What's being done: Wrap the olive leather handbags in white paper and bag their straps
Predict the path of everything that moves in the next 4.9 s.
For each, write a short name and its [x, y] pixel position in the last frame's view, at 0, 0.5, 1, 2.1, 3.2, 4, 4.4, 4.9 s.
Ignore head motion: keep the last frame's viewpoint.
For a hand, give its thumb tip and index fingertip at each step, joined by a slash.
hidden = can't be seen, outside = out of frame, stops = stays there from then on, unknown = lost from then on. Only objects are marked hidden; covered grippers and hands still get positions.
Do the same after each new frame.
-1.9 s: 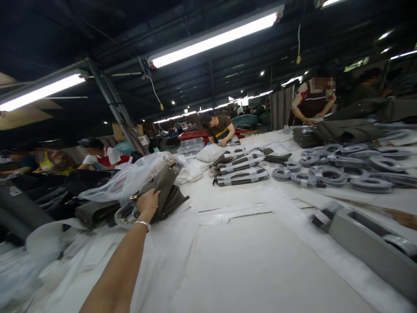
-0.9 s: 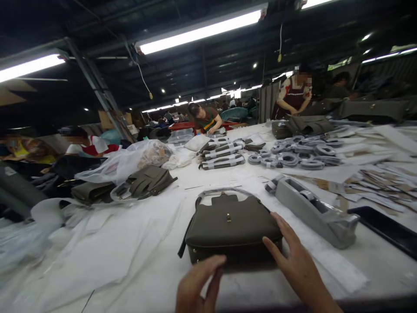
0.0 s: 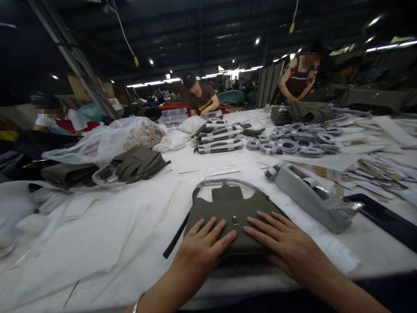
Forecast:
olive leather handbag: [233, 222] [234, 230] [231, 234] [245, 233] stops
left hand: [222, 253]/[237, 233] [230, 288]/[241, 250] [241, 296]/[240, 250] [121, 227]/[102, 220] unknown
right hand: [269, 245]/[244, 229] [261, 265]/[244, 240] [209, 233]/[206, 236] [193, 221]/[188, 222] [195, 218]/[190, 216] stops

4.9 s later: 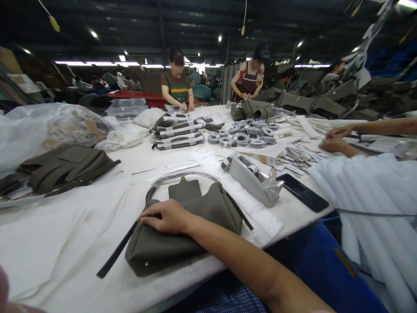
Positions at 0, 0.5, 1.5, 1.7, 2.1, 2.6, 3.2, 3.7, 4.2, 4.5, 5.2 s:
thin white paper sheet: hidden hidden [50, 141] [122, 169] [119, 186] [160, 182] [180, 222] [177, 226] [173, 233] [182, 217] [180, 223]
right hand: [142, 222]/[137, 221] [142, 221]/[133, 223] [152, 199]/[157, 177] [163, 187]/[179, 160] [171, 190]/[168, 191] [187, 179]/[190, 179] [212, 226]/[188, 217] [188, 249]/[183, 220] [198, 230]/[180, 217] [197, 230]/[192, 212] [198, 238]/[178, 228]

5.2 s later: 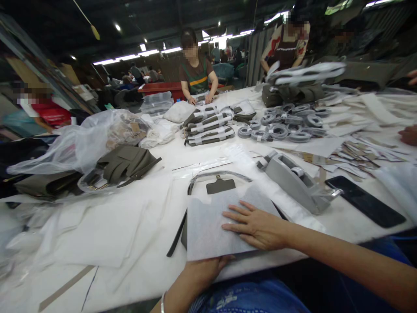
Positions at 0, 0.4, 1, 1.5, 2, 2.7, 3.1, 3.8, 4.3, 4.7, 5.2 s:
thin white paper sheet: [225, 223] [227, 221] [230, 218] [231, 220] [231, 221] [232, 219] [227, 207] [227, 209] [226, 208] [227, 215] [227, 209]
left hand: [231, 257]/[230, 233] [231, 257]/[227, 233] [227, 238]/[227, 212] [228, 239]/[226, 214] [229, 239]/[229, 221] [227, 246]/[228, 222] [215, 217]/[215, 205] [219, 206]/[214, 201] stops

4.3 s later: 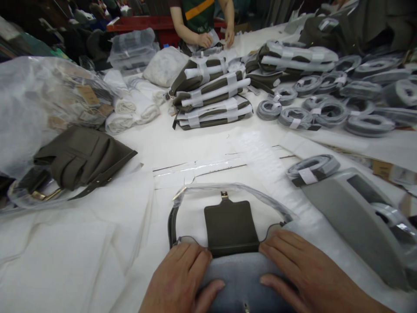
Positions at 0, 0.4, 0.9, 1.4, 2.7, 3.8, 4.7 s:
olive leather handbag: [240, 274] [238, 274] [238, 268] [237, 271] [241, 262] [238, 268] [235, 260]
thin white paper sheet: [240, 283] [238, 282] [241, 274] [238, 275] [259, 304] [281, 302] [281, 302]
left hand: [221, 277]/[212, 261] [220, 269]/[214, 253] [219, 268]/[212, 252] [219, 266]/[212, 250] outside/[241, 284] outside outside
right hand: [264, 273]/[263, 259] [255, 262]/[259, 252] [262, 260]/[255, 241] [253, 261]/[264, 256] [225, 211]/[222, 202] [255, 310]/[232, 296] [253, 307]/[234, 293]

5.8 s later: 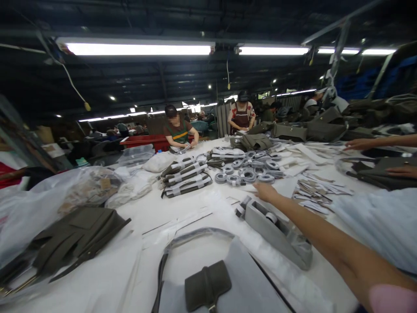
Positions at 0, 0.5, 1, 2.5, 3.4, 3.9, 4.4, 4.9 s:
olive leather handbag: [212, 291] [212, 291] [212, 291] [212, 291] [212, 291] [212, 291] [212, 291] [217, 309]
thin white paper sheet: [238, 287] [238, 287] [238, 287] [238, 287] [238, 287] [238, 287] [238, 287] [226, 306]
flat white foam strip: [270, 187] [263, 189] [235, 201] outside [220, 296] stops
right hand: [253, 193]/[253, 188] [255, 192]/[255, 187] [256, 198]/[249, 192] outside outside outside unknown

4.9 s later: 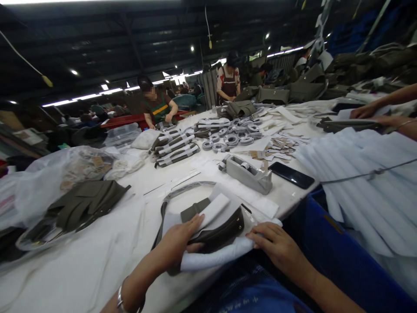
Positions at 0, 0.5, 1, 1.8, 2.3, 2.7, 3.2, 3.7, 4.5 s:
olive leather handbag: [205, 226] [204, 223] [202, 227] [200, 230] [209, 215] [200, 221] [192, 229] [187, 220] [183, 214]
thin white paper sheet: [207, 217] [205, 218] [202, 224] [200, 229] [196, 228] [193, 227] [189, 227] [172, 221] [170, 217]
flat white foam strip: [205, 217] [205, 217] [203, 222] [202, 227] [197, 227] [192, 228] [187, 228] [173, 223] [171, 220]
white foam tube: [228, 252] [209, 256] [214, 240] hidden hidden [240, 219] [226, 217] [200, 215] [193, 213]
left hand: [196, 243]/[205, 217] [199, 244]/[205, 216] [200, 248]/[205, 219] [210, 237]/[218, 219] unknown
right hand: [257, 240]/[248, 234] [237, 244]/[229, 239] [226, 236]/[221, 234] [233, 225]/[221, 220] [250, 231]/[247, 215] [238, 232]/[233, 218] [229, 223]/[224, 211] [245, 196]/[238, 194] unknown

